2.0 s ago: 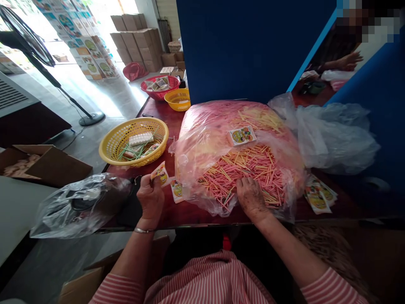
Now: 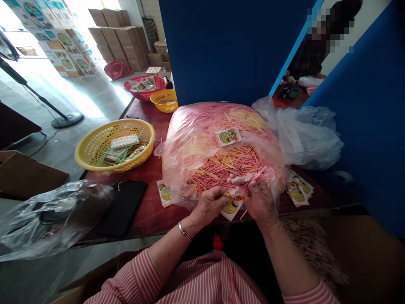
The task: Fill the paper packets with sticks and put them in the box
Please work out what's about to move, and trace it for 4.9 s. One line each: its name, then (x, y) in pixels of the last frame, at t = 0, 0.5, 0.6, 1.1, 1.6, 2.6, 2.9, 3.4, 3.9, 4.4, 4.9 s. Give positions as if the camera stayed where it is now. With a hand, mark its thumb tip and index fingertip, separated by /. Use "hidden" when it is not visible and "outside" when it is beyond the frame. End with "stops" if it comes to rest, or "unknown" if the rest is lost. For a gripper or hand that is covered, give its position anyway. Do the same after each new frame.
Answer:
printed paper packet: (232, 207) (233, 207) (232, 207) (234, 199) (231, 192) (234, 197) (274, 191) (297, 193) stops
printed paper packet: (165, 193) (165, 193) (165, 193) (165, 193) (165, 193) (165, 193) (165, 193) (165, 193) (165, 193) (163, 192) (163, 178)
bunch of pink and yellow sticks: (252, 179) (250, 180) (249, 181) (240, 182) hidden hidden hidden hidden hidden hidden hidden
left hand: (233, 200)/(230, 199) (234, 202)/(229, 203) (233, 201)/(228, 202) (235, 195)/(228, 194) (229, 189)/(225, 189) (235, 195)/(232, 195) (236, 198)/(235, 195) (160, 189)/(157, 189) (165, 188)/(160, 187) (160, 189)/(158, 187) (155, 178)/(152, 177)
right hand: (252, 181)/(247, 182) (249, 181)/(245, 183) (246, 183)/(242, 185) (250, 176)/(241, 173) (250, 176)/(242, 165) (243, 190)/(239, 176) (279, 191)/(275, 185) (258, 185)/(253, 183) (240, 183)/(244, 181) (247, 181)/(242, 181) (249, 177)/(246, 177)

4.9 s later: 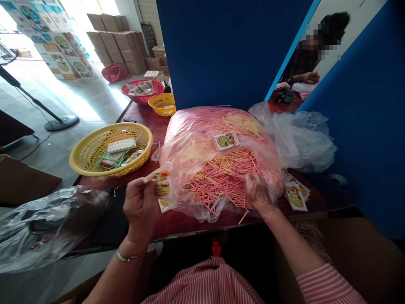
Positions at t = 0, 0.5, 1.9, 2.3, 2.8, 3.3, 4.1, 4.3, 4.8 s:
printed paper packet: (161, 183) (222, 203) (229, 195) (230, 198) (230, 193) (298, 192) (294, 193) stops
printed paper packet: (166, 203) (166, 203) (166, 203) (166, 203) (166, 203) (165, 200) (163, 198) (164, 198) (154, 193)
bunch of pink and yellow sticks: (252, 177) (257, 168) (237, 181) (236, 183) hidden hidden hidden hidden hidden
left hand: (152, 184)/(150, 183) (220, 196)/(220, 200) (231, 191)/(227, 193) (231, 193)/(229, 194) (231, 190)/(228, 189) (180, 188)/(176, 184) (162, 194)/(158, 193) (163, 194)/(159, 192) (146, 193)/(147, 192)
right hand: (247, 181)/(244, 181) (253, 171)/(250, 173) (241, 173)/(238, 172) (243, 171)/(242, 173) (236, 188)/(235, 172) (304, 187)/(306, 185) (237, 190)/(233, 191) (230, 192)/(227, 192) (213, 180)/(207, 173)

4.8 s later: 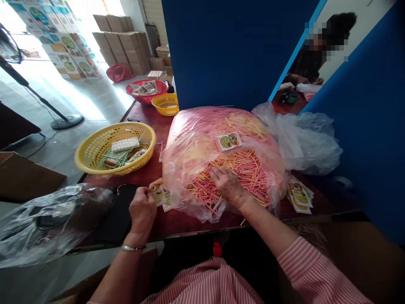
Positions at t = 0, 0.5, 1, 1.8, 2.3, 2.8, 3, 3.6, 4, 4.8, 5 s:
printed paper packet: (157, 192) (166, 185) (209, 203) (217, 201) (227, 201) (226, 201) (226, 198) (225, 191) (221, 190) (225, 205) (230, 210)
bunch of pink and yellow sticks: hidden hidden (219, 168) (240, 160) (247, 170) (242, 176) (234, 179) hidden hidden hidden hidden
left hand: (149, 192)/(150, 191) (156, 186)/(157, 184) (208, 196)/(205, 194) (215, 193)/(215, 198) (226, 195)/(225, 198) (227, 194)/(225, 196) (226, 192)/(225, 193) (227, 185)/(226, 186) (221, 184)/(219, 187) (223, 199)/(222, 201) (229, 203)/(228, 204)
right hand: (216, 180)/(210, 173) (217, 177)/(215, 174) (215, 175)/(214, 174) (236, 162)/(236, 163) (244, 172)/(241, 171) (240, 177)/(238, 177) (232, 182)/(229, 179) (231, 181)/(228, 163) (241, 185)/(235, 185) (254, 185)/(260, 176) (246, 186)/(257, 172)

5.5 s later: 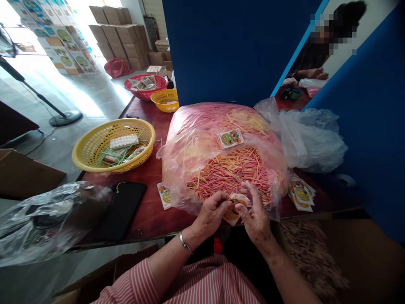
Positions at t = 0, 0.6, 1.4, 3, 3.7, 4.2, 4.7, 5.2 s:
printed paper packet: (234, 209) (297, 195) (296, 197) (296, 197) (296, 197) hidden hidden hidden
printed paper packet: (165, 195) (164, 194) (163, 193) (232, 201) (233, 196) (298, 194) stops
printed paper packet: hidden hidden hidden (162, 194) (162, 194) (162, 193) (162, 191) (148, 182)
left hand: (231, 203)/(231, 203) (169, 189)/(167, 186) (162, 190)/(160, 188) (229, 195)/(228, 197) (231, 191)/(230, 190) (174, 190)/(170, 185) (164, 190)/(159, 187) (143, 186)/(142, 184)
right hand: (236, 204)/(239, 186) (304, 187)/(305, 183) (249, 174)/(243, 168) (246, 170)/(242, 172) (236, 191)/(235, 172) (300, 188)/(304, 182) (247, 168)/(239, 166) (245, 166)/(238, 166)

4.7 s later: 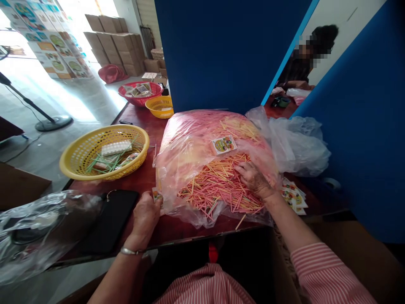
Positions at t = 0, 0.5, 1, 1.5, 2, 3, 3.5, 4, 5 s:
printed paper packet: (157, 198) (143, 189) (208, 199) (228, 202) (226, 201) (228, 205) (227, 204) (229, 200) (292, 196)
bunch of pink and yellow sticks: hidden hidden (248, 163) (246, 166) (244, 170) (237, 181) (233, 183) hidden hidden
left hand: (159, 197)/(153, 194) (137, 194)/(135, 192) (205, 199)/(202, 196) (225, 195)/(224, 200) (222, 197)/(223, 202) (229, 199)/(226, 198) (228, 200)/(226, 199) (229, 199)/(228, 196) (159, 197)/(156, 196)
right hand: (241, 174)/(233, 172) (240, 172)/(233, 171) (248, 162)/(243, 164) (249, 165)/(245, 167) (246, 170)/(242, 173) (238, 181)/(236, 176) (233, 184)/(229, 176) (232, 194)/(232, 181) (245, 175)/(234, 173)

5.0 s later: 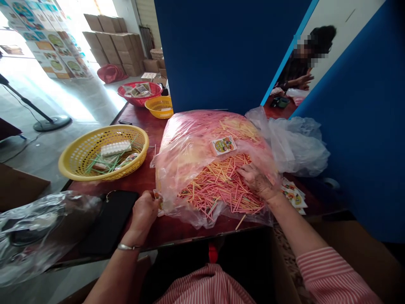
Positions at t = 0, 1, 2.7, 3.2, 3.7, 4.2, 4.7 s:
printed paper packet: (158, 201) (184, 192) (264, 194) (291, 196) stops
printed paper packet: hidden hidden (160, 201) (160, 201) (157, 201) (140, 189) (188, 191)
left hand: (160, 197)/(156, 197) (180, 186)/(177, 186) (227, 198)/(225, 195) (152, 201)/(149, 203) (159, 197)/(157, 196) (135, 193)/(133, 193) (184, 188)/(182, 187)
right hand: (245, 175)/(234, 173) (242, 169)/(239, 171) (265, 193)/(264, 188) (255, 181)/(248, 177) (246, 181)/(243, 178) (249, 177)/(243, 181) (245, 174)/(242, 176)

